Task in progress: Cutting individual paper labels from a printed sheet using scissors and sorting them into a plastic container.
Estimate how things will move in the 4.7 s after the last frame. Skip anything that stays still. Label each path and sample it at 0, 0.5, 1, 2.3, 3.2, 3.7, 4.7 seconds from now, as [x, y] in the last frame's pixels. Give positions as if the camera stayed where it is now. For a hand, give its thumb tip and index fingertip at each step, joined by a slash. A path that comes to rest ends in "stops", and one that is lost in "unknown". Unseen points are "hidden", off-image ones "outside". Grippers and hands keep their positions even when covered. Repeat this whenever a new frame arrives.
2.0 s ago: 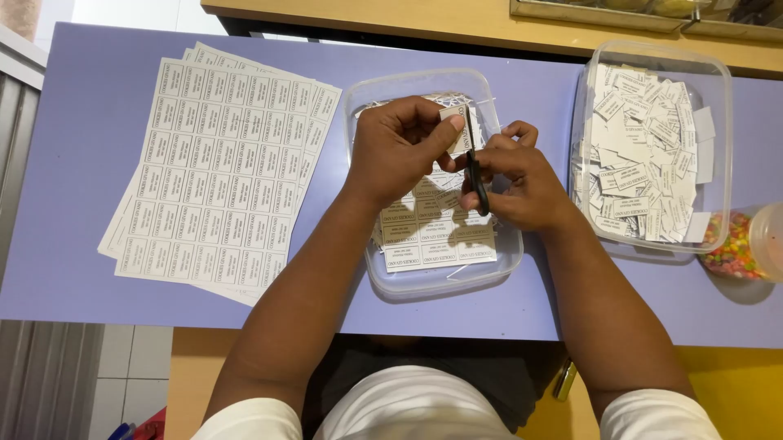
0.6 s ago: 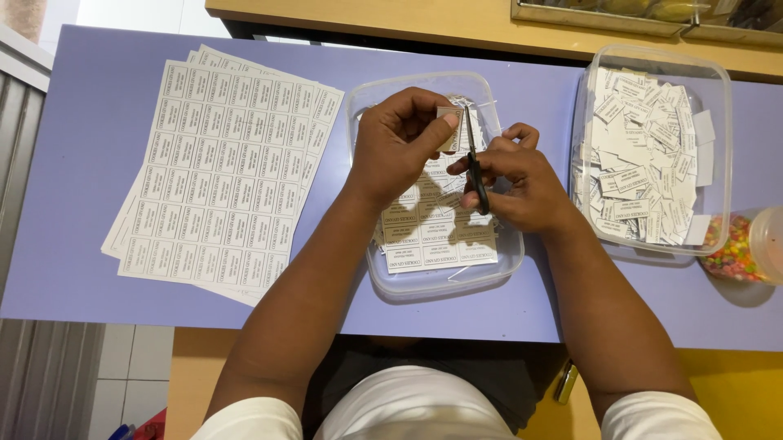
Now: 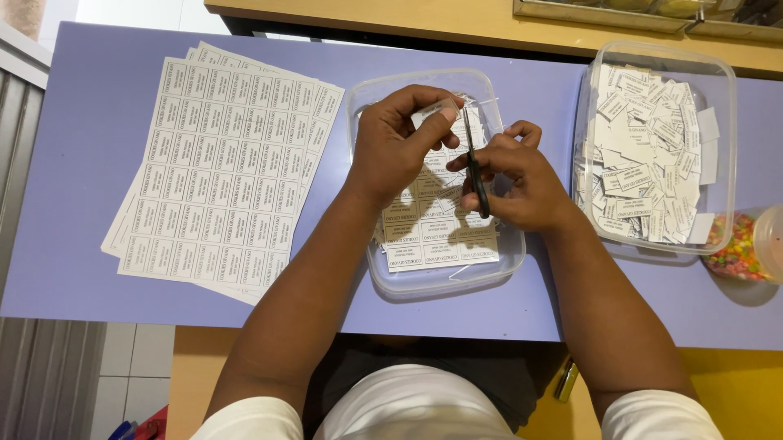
black-handled scissors: [473, 165] [473, 167] [477, 166] [478, 169] [478, 162] [495, 144] [506, 135]
small printed paper label: [437, 114] [446, 115] [451, 119] [449, 129] [448, 126] [459, 118] hidden
left hand: [451, 111]/[460, 104] [461, 118]/[462, 100] [461, 110]/[457, 101] [469, 127]/[463, 104] [466, 121]/[459, 103] [452, 112]/[446, 99] [656, 189]/[691, 172]
right hand: [457, 204]/[458, 171] [458, 207]/[458, 177] [460, 209]/[456, 173] [465, 210]/[463, 186] [461, 204]/[465, 181] [476, 179]/[464, 156] [476, 167]/[475, 147]

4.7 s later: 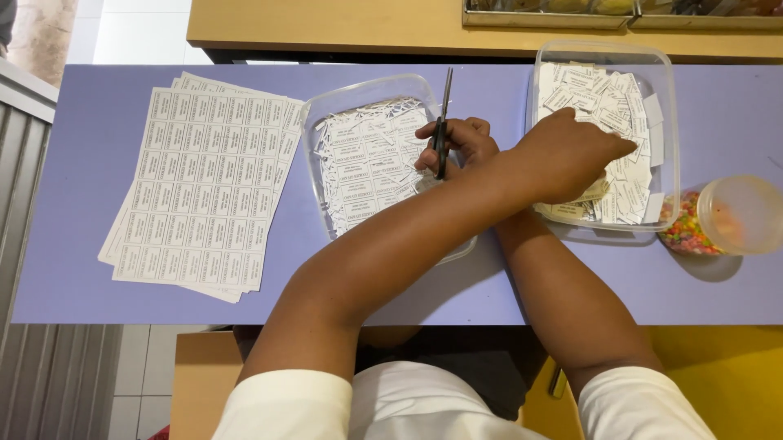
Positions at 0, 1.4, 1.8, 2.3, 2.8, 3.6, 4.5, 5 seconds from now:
black-handled scissors: [442, 128] [476, 104] [458, 123] [455, 113] [453, 119] [454, 119] [453, 127] [453, 128]
small printed paper label: hidden hidden hidden [410, 146] [409, 119] [395, 101] [405, 126] [409, 132]
left hand: [592, 169]/[622, 151] [405, 188]/[401, 168] [405, 184]/[408, 176] [405, 151]/[411, 141] [399, 124]/[411, 118] [387, 111]/[393, 97] [407, 133]/[412, 133] [396, 143]/[407, 147]
right hand: [416, 158]/[418, 142] [452, 118]/[450, 111] [428, 148]/[436, 126] [425, 132]/[437, 119] [421, 142]/[433, 123] [423, 141]/[435, 109] stops

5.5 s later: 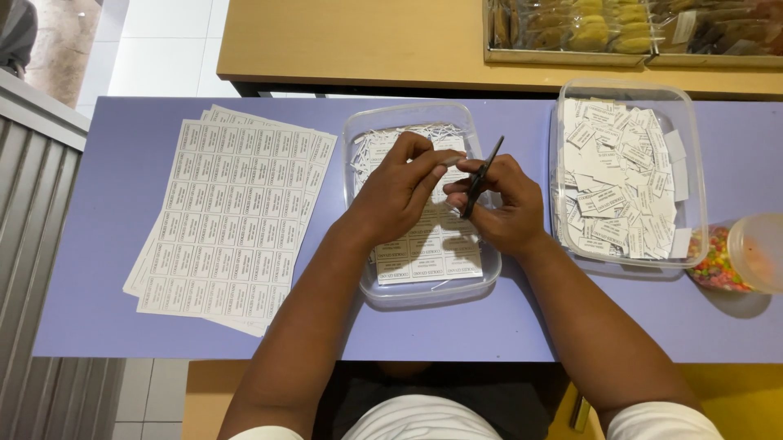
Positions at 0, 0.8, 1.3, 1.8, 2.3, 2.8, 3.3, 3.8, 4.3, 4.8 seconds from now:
black-handled scissors: [483, 174] [464, 177] [454, 190] stops
small printed paper label: [450, 161] [419, 135] [425, 139] [425, 141] [424, 138] [429, 145] stops
left hand: [438, 167]/[457, 154] [413, 143]/[416, 119] [420, 147]/[421, 131] [420, 149]/[420, 134] [417, 146]/[418, 140] [425, 151]/[423, 144] [424, 151]/[424, 147] [424, 152]/[423, 149] [425, 152]/[425, 148] [430, 155]/[434, 159]
right hand: [449, 198]/[460, 165] [440, 209]/[439, 175] [440, 224]/[435, 190] [438, 225]/[433, 191] [434, 225]/[432, 190] [433, 227]/[433, 196] [442, 227]/[440, 201] [441, 226]/[436, 195] [440, 228]/[436, 196] [440, 229]/[439, 200]

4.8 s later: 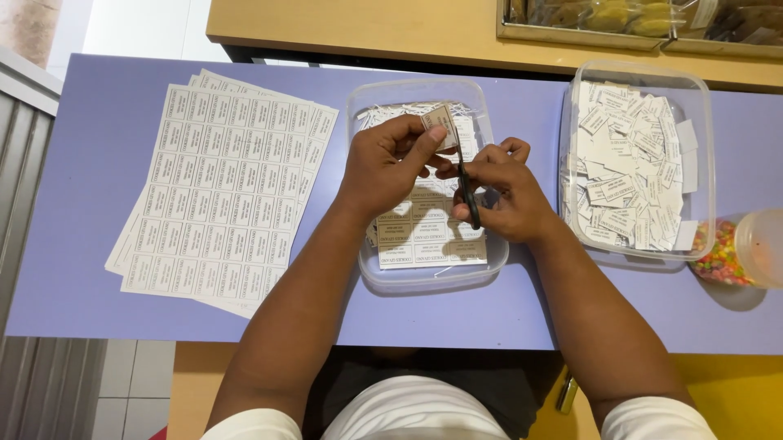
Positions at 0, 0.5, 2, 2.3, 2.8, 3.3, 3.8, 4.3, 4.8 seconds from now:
small printed paper label: [440, 127] [440, 130] [441, 135] [444, 137] [449, 143] [452, 145] [441, 137] [443, 137] [428, 140]
left hand: [444, 133]/[446, 138] [441, 134]/[445, 145] [441, 137]/[444, 150] [445, 140]/[448, 152] [445, 146]/[450, 155] [443, 148]/[449, 156] [438, 137]/[444, 146] [449, 146]/[449, 143] [444, 139]/[440, 130]
right hand: [448, 213]/[447, 183] [448, 215]/[447, 186] [450, 216]/[449, 186] [450, 215]/[452, 188] [450, 215]/[457, 196] [450, 214]/[456, 196] [451, 212]/[453, 187] [452, 209]/[449, 177] [450, 209]/[446, 176]

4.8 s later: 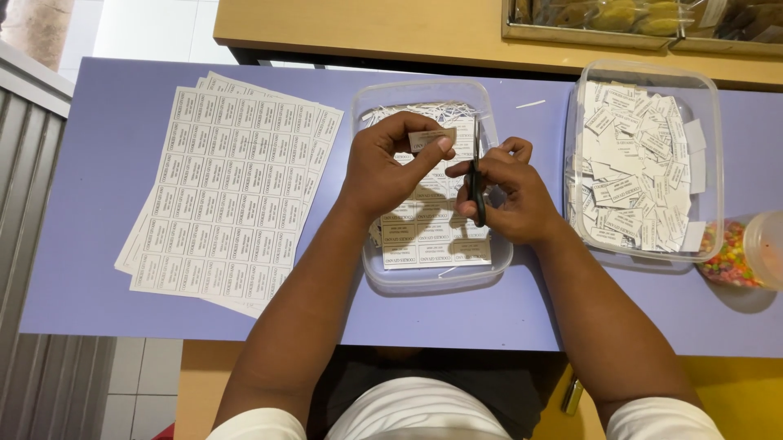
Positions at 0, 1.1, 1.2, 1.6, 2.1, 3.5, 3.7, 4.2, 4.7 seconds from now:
small printed paper label: [432, 141] [437, 143] [436, 143] [437, 145] [435, 144] [447, 127] stops
right hand: [453, 210]/[450, 177] [456, 218]/[455, 197] [455, 220]/[455, 193] [453, 219]/[455, 195] [451, 218]/[457, 196] [450, 214]/[447, 183] [449, 218]/[445, 184] [450, 221]/[452, 199] [452, 219]/[454, 193]

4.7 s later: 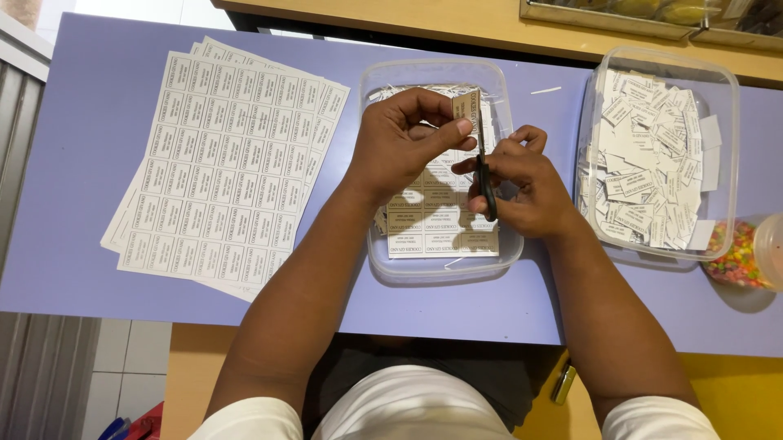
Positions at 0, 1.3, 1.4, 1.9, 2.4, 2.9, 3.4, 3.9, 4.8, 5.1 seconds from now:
small printed paper label: [466, 112] [464, 122] [464, 122] [467, 127] [471, 137] [471, 131] [450, 114] [463, 121] stops
left hand: [471, 128]/[460, 113] [471, 128]/[467, 130] [467, 125]/[465, 128] [468, 132]/[465, 137] [471, 141]/[468, 145] [472, 133]/[473, 132] [463, 119]/[452, 114] [472, 121]/[464, 134] stops

